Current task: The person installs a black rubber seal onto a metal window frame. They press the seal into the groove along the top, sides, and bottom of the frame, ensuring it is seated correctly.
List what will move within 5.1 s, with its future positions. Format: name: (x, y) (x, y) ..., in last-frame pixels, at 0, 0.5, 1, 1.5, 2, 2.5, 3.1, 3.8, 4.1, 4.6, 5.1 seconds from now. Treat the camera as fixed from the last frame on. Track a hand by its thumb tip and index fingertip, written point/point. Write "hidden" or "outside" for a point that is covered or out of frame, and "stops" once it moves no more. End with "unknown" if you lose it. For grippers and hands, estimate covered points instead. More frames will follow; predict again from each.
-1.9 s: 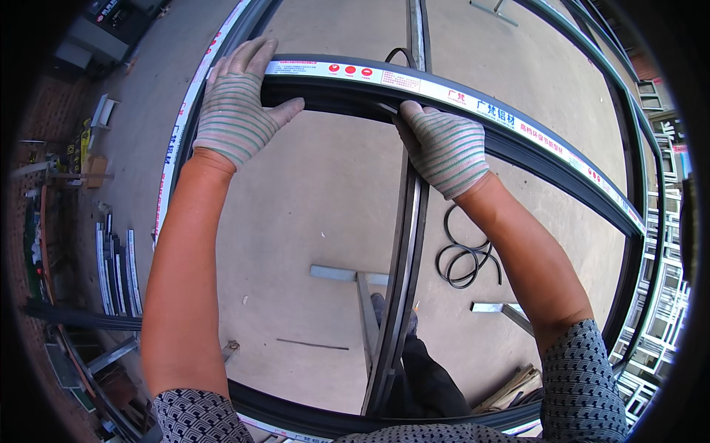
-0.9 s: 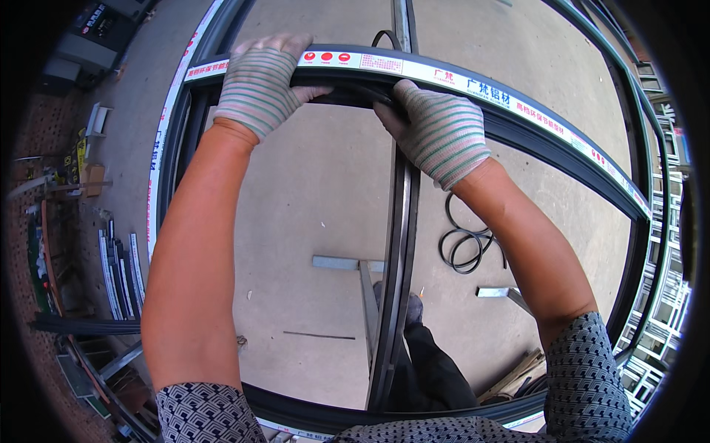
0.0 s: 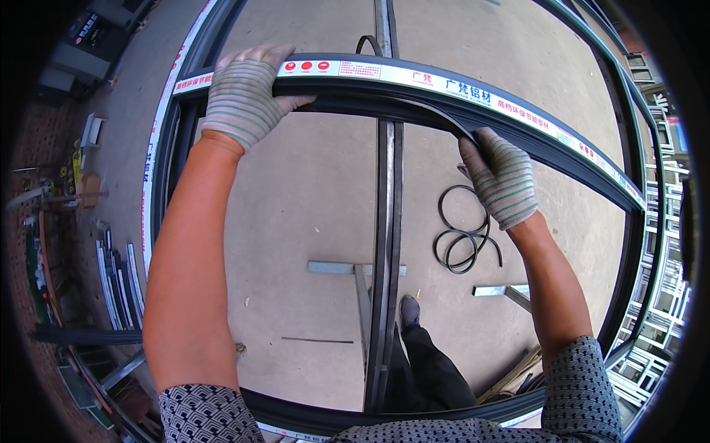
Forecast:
long black rubber seal strip: (459, 128) (464, 125) (464, 127) (462, 129) (460, 128) (457, 129) (455, 128) (477, 187) (511, 220) (535, 174) (525, 179)
left hand: (300, 95)/(288, 45) (321, 100)/(309, 43) (324, 100)/(307, 46) (345, 101)/(330, 47) (360, 103)/(349, 51) (379, 104)/(370, 53) (404, 109)/(397, 56) (416, 113)/(410, 63) (403, 111)/(398, 61) (425, 114)/(422, 61) (426, 119)/(419, 68)
right hand: (463, 146)/(469, 148) (461, 140)/(471, 147) (462, 140)/(473, 147) (461, 140)/(472, 148) (460, 137)/(469, 145) (458, 138)/(468, 146) (459, 138)/(467, 145) (471, 206)/(473, 212) (513, 239)/(510, 244) (536, 188)/(539, 195) (535, 192)/(533, 199)

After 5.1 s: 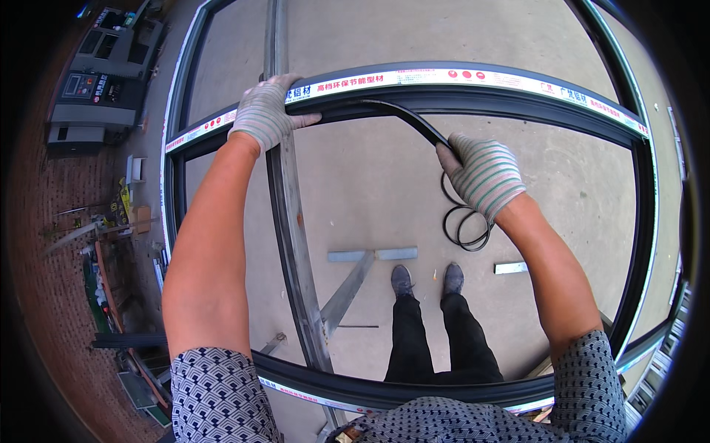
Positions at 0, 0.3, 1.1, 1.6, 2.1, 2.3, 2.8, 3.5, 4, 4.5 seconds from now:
long black rubber seal strip: (435, 137) (444, 135) (447, 126) (447, 120) (448, 116) (451, 112) (447, 108) (437, 102) (503, 177) (525, 140)
left hand: (314, 119)/(301, 80) (322, 116)/(303, 79) (312, 117)/(301, 75) (344, 109)/(331, 70) (373, 107)/(359, 65) (382, 105)/(369, 68) (397, 105)/(384, 61) (419, 100)/(413, 60) (415, 100)/(412, 60) (417, 100)/(409, 55)
right hand: (444, 148)/(456, 156) (451, 144)/(465, 152) (452, 136)/(465, 143) (454, 129)/(465, 132) (453, 123)/(463, 125) (452, 119)/(464, 123) (450, 113)/(462, 118) (445, 112)/(450, 116) (505, 189)/(506, 190) (525, 152)/(531, 160)

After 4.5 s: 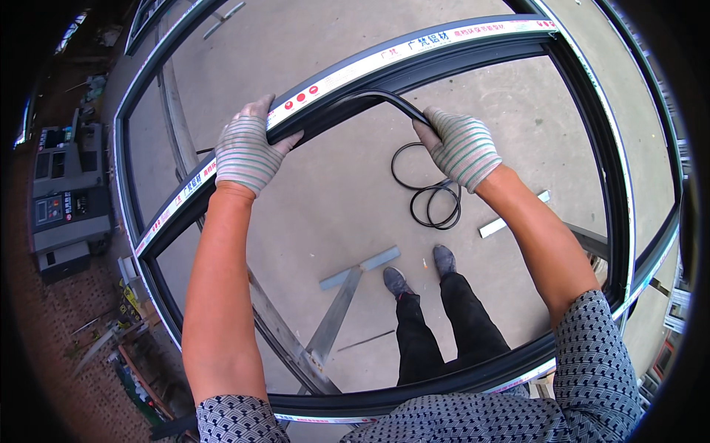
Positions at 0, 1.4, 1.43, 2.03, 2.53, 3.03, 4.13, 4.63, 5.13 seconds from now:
long black rubber seal strip: (414, 114) (411, 110) (411, 110) (410, 95) (410, 94) (466, 113) (464, 86) stops
left hand: (294, 134)/(270, 97) (332, 113)/(306, 79) (331, 113)/(305, 78) (365, 96)/(335, 59) (370, 92)/(348, 55) (368, 91)/(341, 55) (400, 88)/(364, 49) (399, 82)/(361, 48) (394, 83)/(362, 46)
right hand: (420, 126)/(433, 129) (416, 119)/(425, 121) (416, 118)/(425, 120) (413, 99)/(424, 101) (415, 103)/(424, 106) (467, 120)/(471, 128) (471, 93)/(479, 112) (471, 96)/(478, 114) (470, 95)/(476, 104)

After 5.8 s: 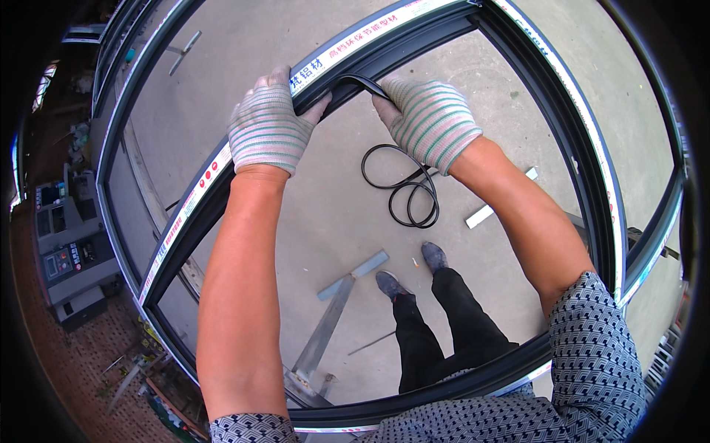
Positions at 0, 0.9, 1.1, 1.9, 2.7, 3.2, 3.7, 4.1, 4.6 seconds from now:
long black rubber seal strip: (375, 89) (375, 77) (429, 150) (406, 138) (354, 182) (437, 122) (433, 123) (434, 132) (440, 150)
left hand: (323, 101)/(284, 74) (341, 87)/(304, 60) (345, 86)/(307, 58) (275, 146)/(241, 133) (183, 249)/(158, 237) (167, 271)/(144, 259) (185, 315)/(185, 294) (204, 394)/(221, 347) (365, 398)/(360, 392)
right hand: (380, 98)/(394, 102) (381, 89)/(400, 84) (370, 68)/(360, 22) (407, 47)/(358, 14) (434, 25)/outside (427, 33)/(375, 3) (398, 36)/(353, 9) (383, 43)/(344, 15) (358, 77)/(337, 28)

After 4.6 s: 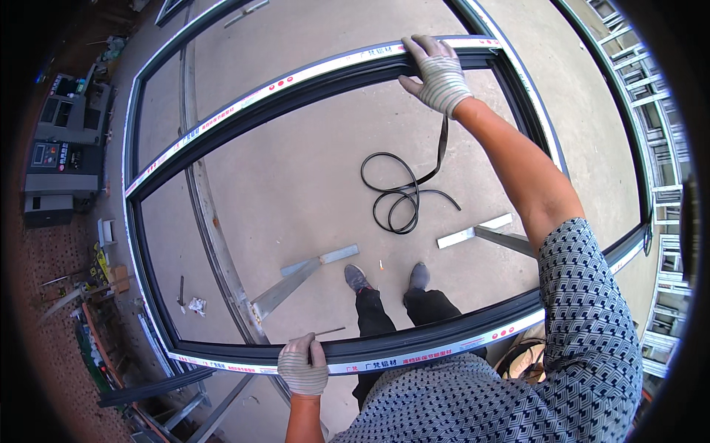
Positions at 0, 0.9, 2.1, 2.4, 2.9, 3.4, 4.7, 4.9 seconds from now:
long black rubber seal strip: (443, 142) (427, 161) (453, 186) (450, 185) (453, 185) (481, 168) (543, 189) (543, 183)
left hand: (316, 344)/(312, 336) (304, 344)/(308, 336) (344, 305)/(338, 294) (425, 259)/(404, 242) (469, 205)/(446, 190) (489, 183)/(491, 187) (404, 81)/(385, 45) (402, 79)/(385, 45)
right hand: (405, 74)/(407, 39) (423, 180)/(422, 172) (466, 146)/(474, 138) (459, 146)/(465, 137) (459, 143)/(467, 138) (496, 168)/(477, 174) (547, 211)/(552, 213) (546, 208)/(551, 210)

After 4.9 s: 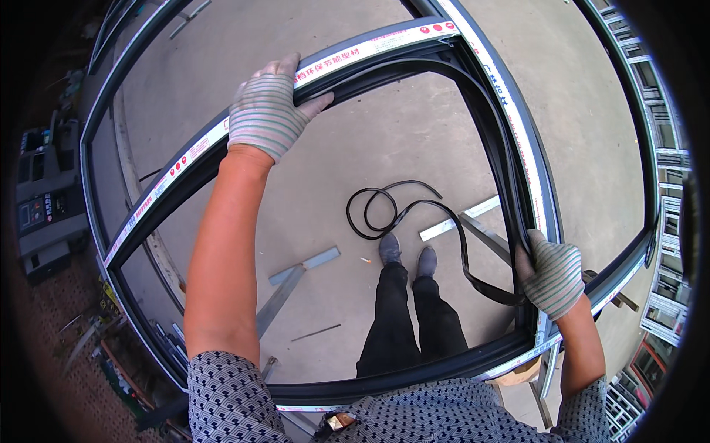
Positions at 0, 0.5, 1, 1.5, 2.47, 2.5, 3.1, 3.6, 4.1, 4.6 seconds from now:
long black rubber seal strip: (518, 233) (515, 222) (515, 211) (505, 205) (496, 201) (496, 202) (491, 202) (491, 202) (491, 198) (489, 192)
left hand: (322, 99)/(292, 57) (321, 96)/(292, 63) (320, 96)/(292, 66) (331, 94)/(298, 60) (368, 75)/(338, 45) (366, 74)/(338, 46) (386, 71)/(357, 35) (412, 62)/(382, 30) (427, 58)/(405, 21) (432, 57)/(405, 21)
right hand: (524, 247)/(530, 248) (521, 240)/(526, 225) (520, 233)/(528, 207) (514, 233)/(516, 202) (504, 235)/(510, 207) (503, 234)/(509, 207) (501, 235)/(506, 210) (501, 233)/(507, 209) (502, 227)/(507, 205) (500, 219)/(506, 200)

